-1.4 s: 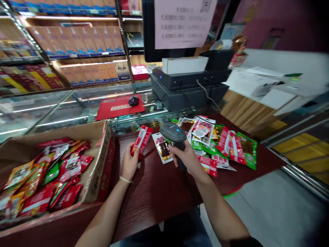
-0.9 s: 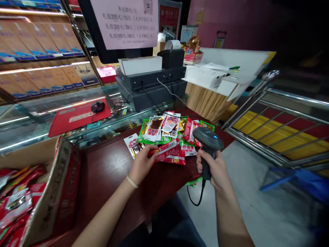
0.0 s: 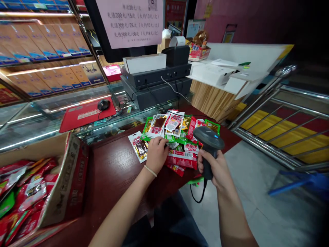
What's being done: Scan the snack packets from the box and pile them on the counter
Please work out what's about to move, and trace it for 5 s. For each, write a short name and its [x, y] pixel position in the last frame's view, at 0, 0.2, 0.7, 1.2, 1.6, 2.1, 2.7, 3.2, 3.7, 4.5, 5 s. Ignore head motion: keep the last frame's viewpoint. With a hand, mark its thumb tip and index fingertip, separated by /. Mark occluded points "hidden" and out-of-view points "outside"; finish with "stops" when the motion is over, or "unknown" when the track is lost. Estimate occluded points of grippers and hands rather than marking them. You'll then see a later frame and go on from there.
black handheld barcode scanner: [208, 145] [202, 146] [105, 141] [17, 158] [27, 155] [20, 152] [116, 133] [134, 136] [131, 139] [126, 150] [153, 123]
orange snack packet with red edges: hidden hidden hidden outside outside outside [32, 157] [102, 153] [100, 151] [94, 150] [123, 145]
left hand: [168, 146]/[169, 142] [162, 147]/[163, 143] [43, 164]/[46, 153] outside [9, 212]/outside outside [26, 157]/[42, 143] [96, 156]/[110, 146] [99, 155]/[100, 153] [96, 155]/[94, 156] [119, 146]/[119, 143]
right hand: [200, 149]/[206, 151] [193, 151]/[199, 153] [93, 155]/[112, 148] outside/[31, 163] [9, 173]/[38, 161] [3, 172]/[34, 163] [108, 143]/[119, 138] [127, 143]/[136, 141] [125, 146]/[133, 144] [124, 161]/[126, 155] [146, 127]/[153, 128]

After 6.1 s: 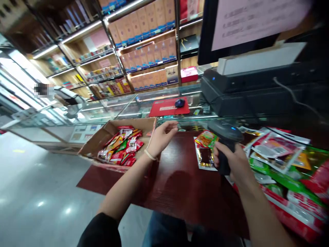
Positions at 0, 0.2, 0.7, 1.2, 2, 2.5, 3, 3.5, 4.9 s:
black handheld barcode scanner: [225, 139] [204, 139] [151, 133] [155, 131] [216, 136] [198, 145] [211, 140] [244, 134] [149, 137]
orange-yellow snack packet: hidden hidden [118, 140] [120, 139] [183, 138] [176, 138] [179, 140] [203, 134] [206, 137]
left hand: [178, 129]/[179, 124] [139, 133]/[140, 129] [120, 147]/[117, 145] [123, 145]/[125, 142] [179, 138]/[181, 135] [177, 141]/[175, 137] [177, 141]/[176, 139] [196, 133]/[194, 130] [118, 141]/[117, 140]
right hand: [214, 141]/[219, 148] [192, 145]/[199, 150] [144, 140]/[153, 141] [147, 139]/[156, 137] [209, 139]/[216, 140] [194, 153]/[198, 146] [204, 146]/[210, 145] [235, 135]/[240, 139] [141, 145]/[152, 145]

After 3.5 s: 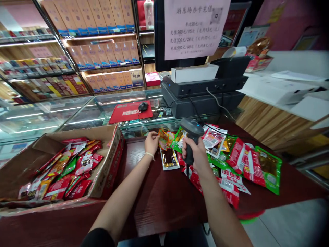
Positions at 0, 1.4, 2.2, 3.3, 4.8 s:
black handheld barcode scanner: [191, 134] [98, 153] [90, 151] [169, 144] [161, 150]
orange snack packet with red edges: hidden [53, 165] [63, 150] [137, 147] [133, 146]
left hand: [159, 136]/[157, 133] [60, 162]/[59, 162] [60, 155]/[67, 151] [131, 146]/[140, 145] [134, 148]/[132, 144]
right hand: [185, 137]/[190, 138] [86, 167]/[104, 162] [78, 163]/[95, 157] [163, 149]/[169, 150] [158, 159]/[161, 152]

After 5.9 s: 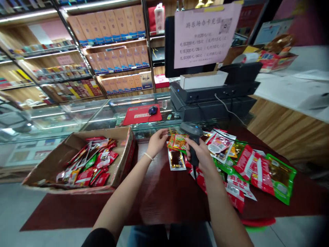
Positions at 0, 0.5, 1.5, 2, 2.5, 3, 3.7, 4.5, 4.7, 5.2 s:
black handheld barcode scanner: [192, 137] [147, 138] [115, 146] [129, 144] [172, 145] [171, 152] [168, 155] [218, 140] [216, 141] [182, 140]
white and red snack packet: hidden hidden [98, 149] [95, 143] [145, 157] [152, 161] [152, 158] [189, 142] [189, 141] [186, 143]
left hand: [167, 136]/[169, 130] [91, 152]/[95, 148] [95, 155]/[96, 156] [89, 138]/[94, 134] [145, 145]/[151, 149] [152, 154]/[157, 151] [153, 152]/[154, 149] [188, 136]/[186, 134] [188, 139]/[186, 136] [149, 145]/[150, 137]
right hand: [187, 138]/[189, 139] [139, 146]/[143, 144] [108, 154]/[116, 152] [121, 154]/[129, 150] [166, 151]/[169, 150] [167, 158]/[171, 153] [164, 162]/[168, 159] [210, 140]/[214, 143] [209, 141]/[212, 143] [175, 145]/[180, 145]

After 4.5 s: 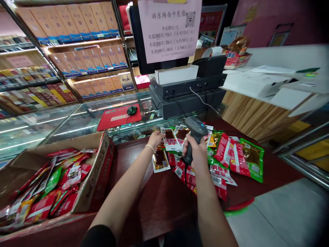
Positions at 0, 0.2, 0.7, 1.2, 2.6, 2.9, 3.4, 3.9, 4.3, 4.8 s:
black handheld barcode scanner: [194, 132] [193, 133] [158, 138] [57, 163] [47, 161] [62, 160] [90, 150] [152, 139] [160, 142] [157, 142]
white and red snack packet: hidden hidden hidden [9, 197] [39, 181] [40, 174] [49, 147] [124, 140] [133, 145] [124, 156]
left hand: [169, 133]/[167, 131] [169, 136]/[167, 133] [120, 149]/[122, 140] [10, 179]/[16, 172] [43, 186]/[38, 188] [45, 188]/[44, 185] [40, 159]/[36, 166] [119, 153]/[116, 159] [132, 157]/[125, 149] [120, 156]/[131, 151]
right hand: [187, 133]/[192, 136] [186, 135]/[190, 137] [149, 145]/[157, 144] [40, 179]/[63, 169] [27, 176]/[50, 165] [44, 177]/[65, 167] [79, 165]/[92, 156] [147, 143]/[151, 143] [154, 147]/[157, 146] [153, 147]/[157, 148]

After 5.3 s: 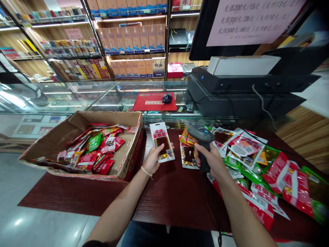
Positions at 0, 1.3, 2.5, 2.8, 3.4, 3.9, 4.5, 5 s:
black handheld barcode scanner: [202, 140] [198, 140] [272, 136] [210, 133] [133, 137] [138, 133] [187, 133] [201, 140]
white and red snack packet: [162, 142] [156, 135] [217, 140] stops
long red snack packet: hidden hidden hidden hidden [80, 161] [86, 160] [123, 131] [166, 145]
left hand: [164, 144]/[168, 142] [163, 139]/[160, 137] [213, 137]/[215, 128] [147, 136]/[147, 126] [85, 151]/[88, 150] [89, 161]/[88, 159] [107, 118]/[111, 119] [161, 139]/[165, 140]
right hand: [195, 143]/[200, 149] [193, 147]/[197, 145] [262, 137]/[257, 143] [200, 141]/[198, 141] [123, 146]/[132, 145] [128, 143]/[135, 140] [177, 140]/[178, 137] [194, 143]/[197, 145]

